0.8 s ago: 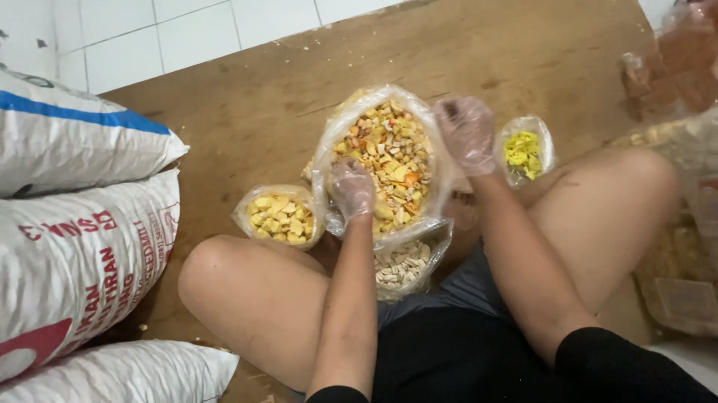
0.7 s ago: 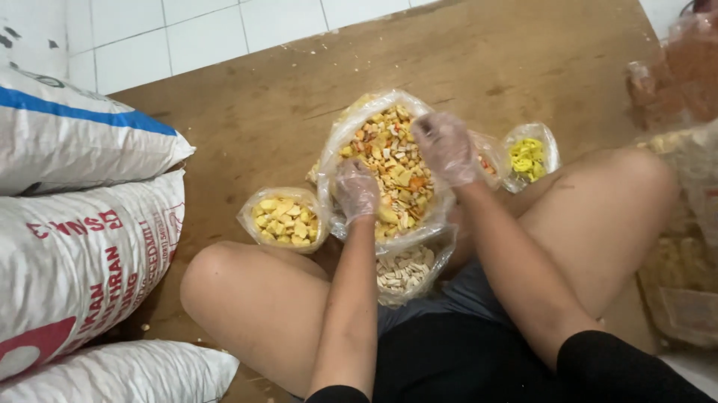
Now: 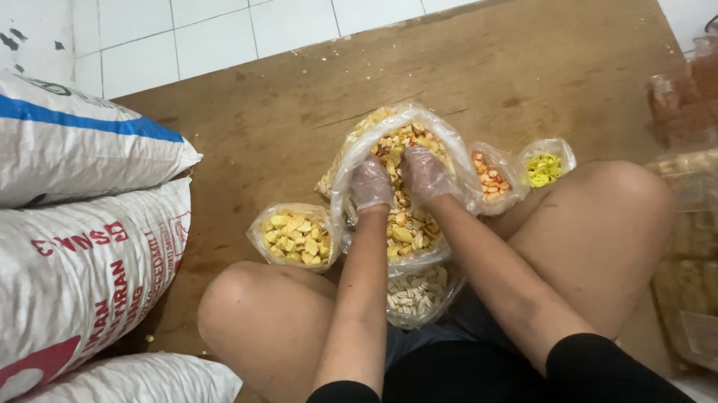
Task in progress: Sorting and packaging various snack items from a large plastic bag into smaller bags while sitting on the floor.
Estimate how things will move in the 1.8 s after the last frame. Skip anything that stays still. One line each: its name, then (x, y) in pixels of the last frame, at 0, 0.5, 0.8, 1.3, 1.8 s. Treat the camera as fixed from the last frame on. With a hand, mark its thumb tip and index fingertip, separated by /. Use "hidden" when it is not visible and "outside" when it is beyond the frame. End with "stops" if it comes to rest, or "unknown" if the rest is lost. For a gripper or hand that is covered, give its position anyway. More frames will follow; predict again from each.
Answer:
small bunch of snack pieces: hidden (414, 159) (426, 163) (466, 147) (531, 160)
left hand: (378, 170)/(380, 175) (379, 172)/(377, 171) (379, 171)/(378, 169) (439, 157)/(436, 163) (489, 163)/(484, 159)
right hand: (404, 170)/(404, 172) (406, 162)/(410, 161) (416, 170)/(418, 166) (459, 149)/(462, 145) (519, 155)/(523, 154)

